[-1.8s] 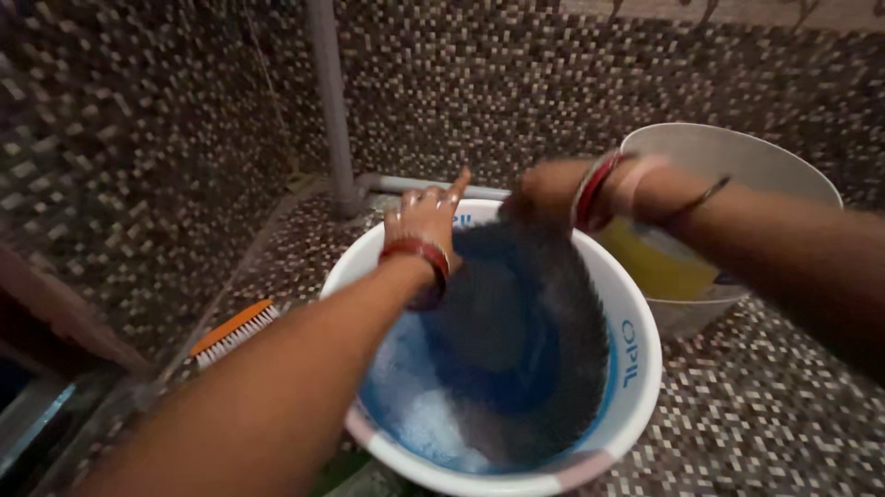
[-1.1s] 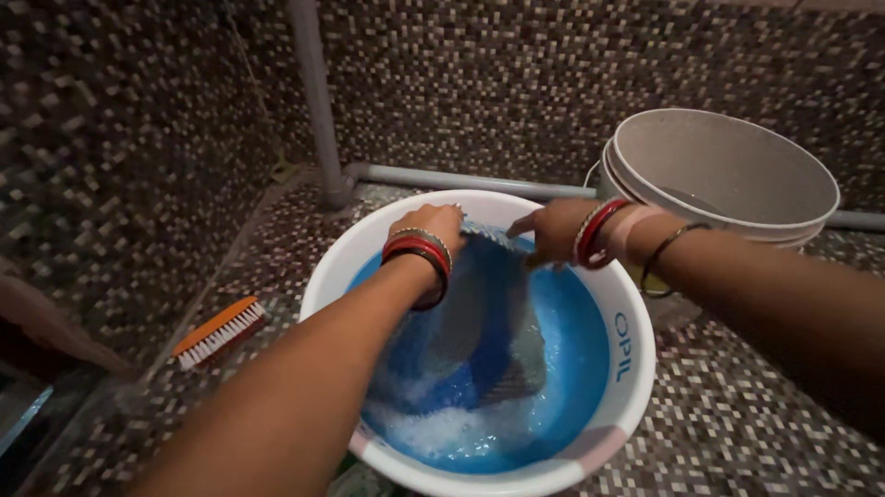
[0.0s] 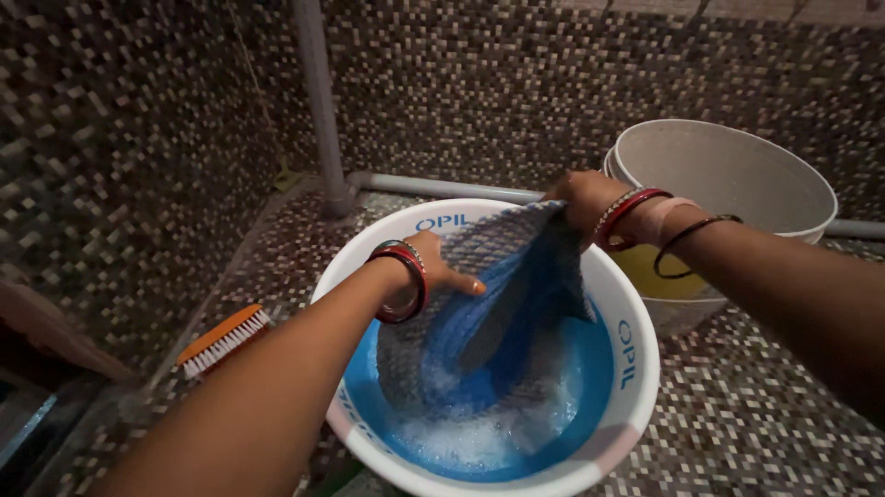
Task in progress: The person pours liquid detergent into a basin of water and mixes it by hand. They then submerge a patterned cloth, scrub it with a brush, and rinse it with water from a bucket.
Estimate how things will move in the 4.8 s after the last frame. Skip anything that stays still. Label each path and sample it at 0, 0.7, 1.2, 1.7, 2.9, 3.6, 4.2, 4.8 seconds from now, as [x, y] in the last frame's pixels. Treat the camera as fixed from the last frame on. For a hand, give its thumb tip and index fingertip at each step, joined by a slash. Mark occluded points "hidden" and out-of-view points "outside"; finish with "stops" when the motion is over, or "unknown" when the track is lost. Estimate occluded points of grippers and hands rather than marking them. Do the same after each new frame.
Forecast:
blue and grey braided mat: [484, 311] [487, 279] [487, 329] [484, 333] [486, 327] [483, 293] [494, 288] [506, 292]
left hand: [478, 293]/[444, 254] [450, 238]/[449, 230] [446, 341]/[432, 318] [448, 461]/[429, 378] [464, 358]/[461, 353] [495, 261]/[466, 247] [453, 246]/[454, 203] [443, 252]/[454, 219]
right hand: [562, 223]/[544, 219] [550, 250]/[525, 221] [559, 384]/[527, 330] [563, 416]/[529, 348] [517, 435]/[534, 348] [518, 276]/[519, 267] [515, 201]/[499, 194] [521, 214]/[504, 202]

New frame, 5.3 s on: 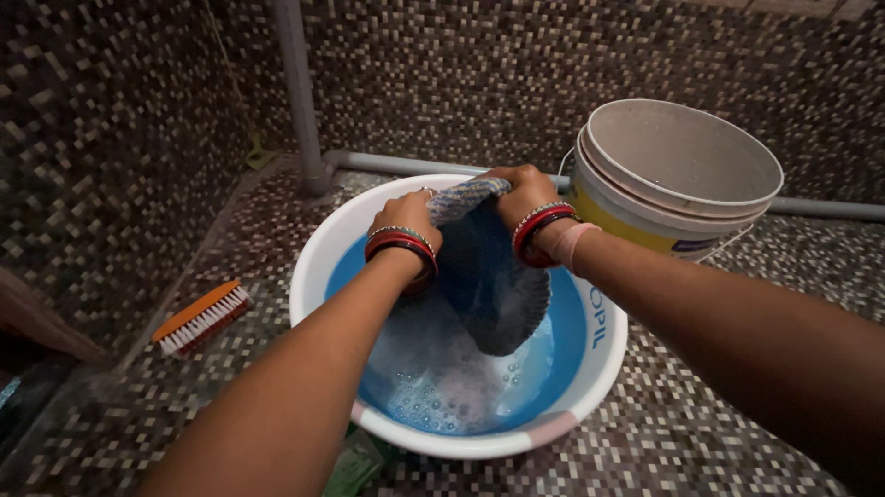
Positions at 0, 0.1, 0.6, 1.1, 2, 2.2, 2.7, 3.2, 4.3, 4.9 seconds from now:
blue and grey braided mat: [491, 265] [491, 265] [488, 276] [461, 294] [429, 315] [428, 311] [431, 316] [441, 309] [458, 145] [467, 288]
left hand: [422, 232]/[430, 193] [420, 233]/[428, 193] [419, 235]/[430, 207] [421, 278]/[424, 258] [427, 353]/[399, 287] [430, 345]/[400, 284] [433, 352]/[400, 303] [429, 351]/[430, 347] [409, 202]/[364, 153] [438, 264]/[419, 241]
right hand: [499, 190]/[478, 177] [496, 191]/[477, 180] [501, 216]/[472, 197] [495, 284]/[477, 248] [461, 374]/[474, 287] [460, 370]/[474, 282] [458, 368]/[475, 292] [475, 380]/[464, 333] [487, 5]/outside [490, 199]/[473, 189]

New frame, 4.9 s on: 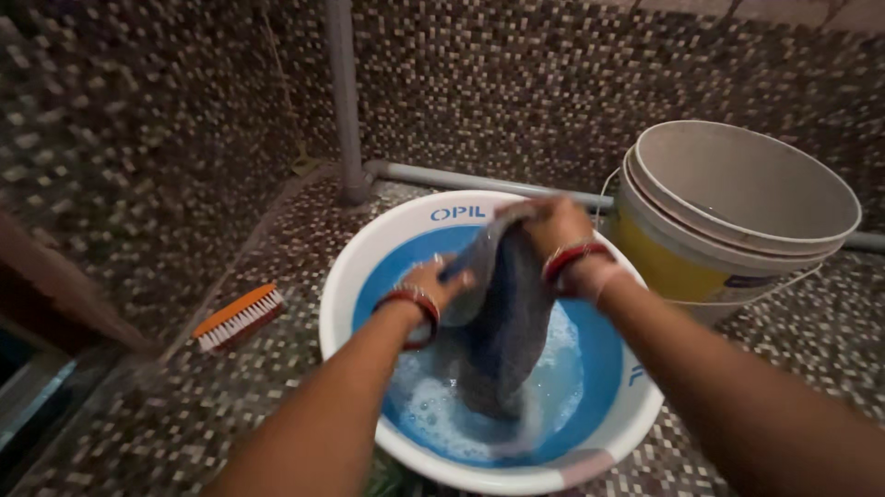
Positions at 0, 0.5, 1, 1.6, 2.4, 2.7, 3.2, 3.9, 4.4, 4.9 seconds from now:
blue and grey braided mat: [501, 304] [504, 335] [491, 336] [468, 341] [476, 337] [477, 334] [499, 348] [485, 347] [486, 345] [477, 342]
left hand: [473, 278]/[456, 255] [475, 385]/[477, 309] [461, 356]/[441, 370] [478, 243]/[463, 240] [493, 378]/[461, 322] [486, 374]/[456, 317] [493, 379]/[440, 323] [482, 383]/[429, 382] [481, 374]/[433, 373] [452, 354]/[425, 356]
right hand: [527, 220]/[511, 209] [559, 365]/[544, 332] [542, 393]/[546, 317] [508, 351]/[512, 353] [506, 380]/[541, 346] [517, 379]/[548, 361] [567, 339]/[583, 333] [526, 372]/[557, 401] [534, 362]/[562, 382] [523, 358]/[544, 381]

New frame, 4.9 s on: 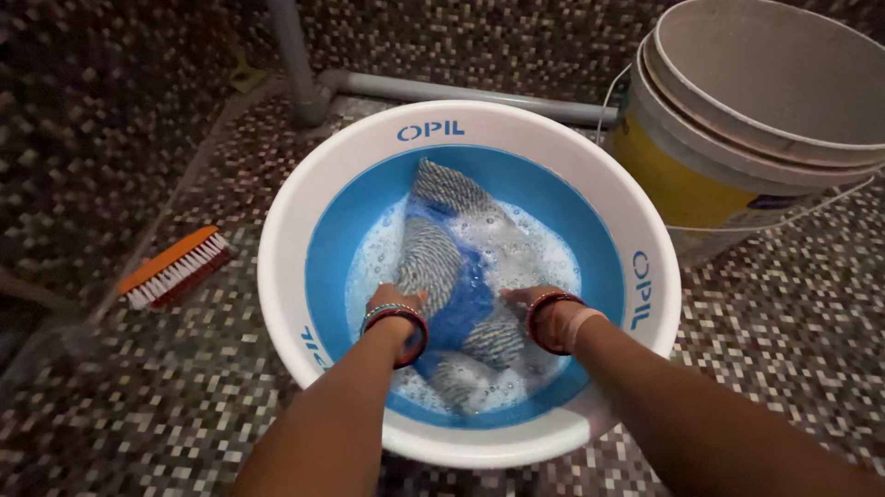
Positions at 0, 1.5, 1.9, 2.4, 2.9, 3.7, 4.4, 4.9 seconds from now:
blue and grey braided mat: [454, 279] [455, 257] [452, 275] [451, 296] [449, 296] [451, 295] [443, 299] [488, 247]
left hand: [425, 295]/[396, 298] [389, 232]/[384, 256] [362, 280]/[364, 286] [370, 296]/[330, 271] [461, 361]/[426, 285] [453, 360]/[434, 270] [437, 364]/[423, 279] [472, 311]/[430, 192]
right hand: [504, 294]/[528, 316] [459, 205]/[464, 209] [409, 310]/[403, 303] [501, 310]/[548, 264] [487, 340]/[515, 269] [521, 301]/[559, 245] [489, 291]/[508, 309] [465, 170]/[471, 181]

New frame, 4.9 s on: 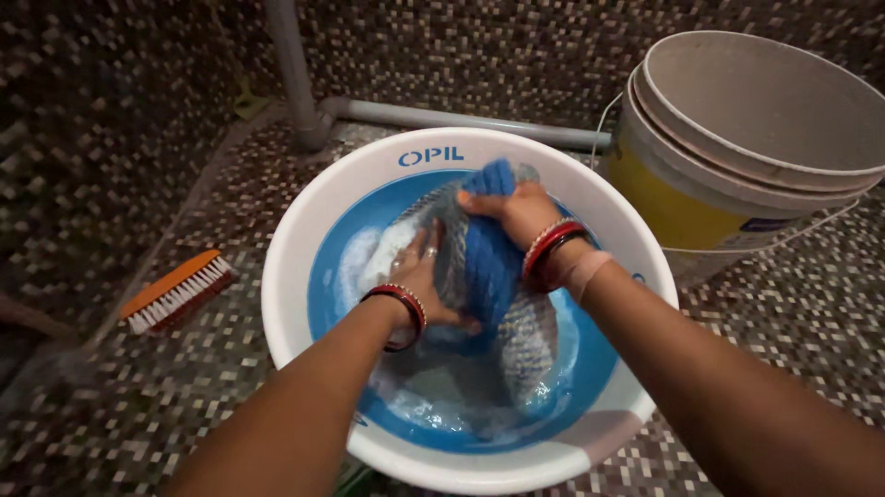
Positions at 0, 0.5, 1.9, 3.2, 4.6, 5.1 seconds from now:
blue and grey braided mat: [487, 269] [455, 164] [493, 204] [500, 215] [533, 195] [527, 249]
white and blue plastic basin: [470, 309] [470, 309] [470, 309] [373, 313] [251, 336] [251, 336]
left hand: [472, 333]/[429, 216] [474, 223]/[399, 198] [504, 166]/[451, 175] [404, 232]/[348, 192] [466, 132]/[425, 125] [527, 299]/[515, 269]
right hand: [463, 196]/[470, 205] [461, 24]/[421, 59] [509, 148]/[496, 163] [528, 182]/[549, 202] [588, 131]/[618, 143] [491, 337]/[490, 317]

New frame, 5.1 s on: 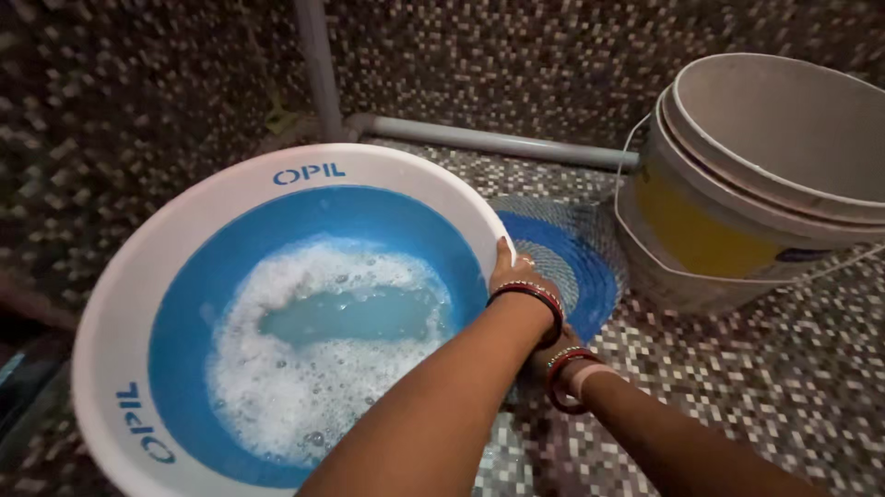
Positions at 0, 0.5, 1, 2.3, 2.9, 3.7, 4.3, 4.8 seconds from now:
blue and grey braided mat: [560, 265] [568, 283] stops
white and blue plastic basin: [295, 331] [380, 318] [332, 309] [313, 286] [245, 326] [338, 308] [265, 305] [252, 289]
orange scrub brush: hidden hidden hidden hidden outside [563, 197] [545, 242] [570, 256]
left hand: [556, 317]/[546, 285] [352, 190]/[355, 140] [131, 245]/[120, 233] [155, 339]/[148, 339] [29, 116]/outside [541, 288]/[482, 196] [473, 338]/[471, 240] [490, 282]/[486, 258]
right hand: [519, 352]/[520, 331] [508, 188]/[508, 178] [94, 258]/[109, 243] [21, 310]/[71, 290] [71, 87]/[112, 157] [564, 243]/[560, 204] [548, 241]/[550, 243] [570, 248]/[564, 263]

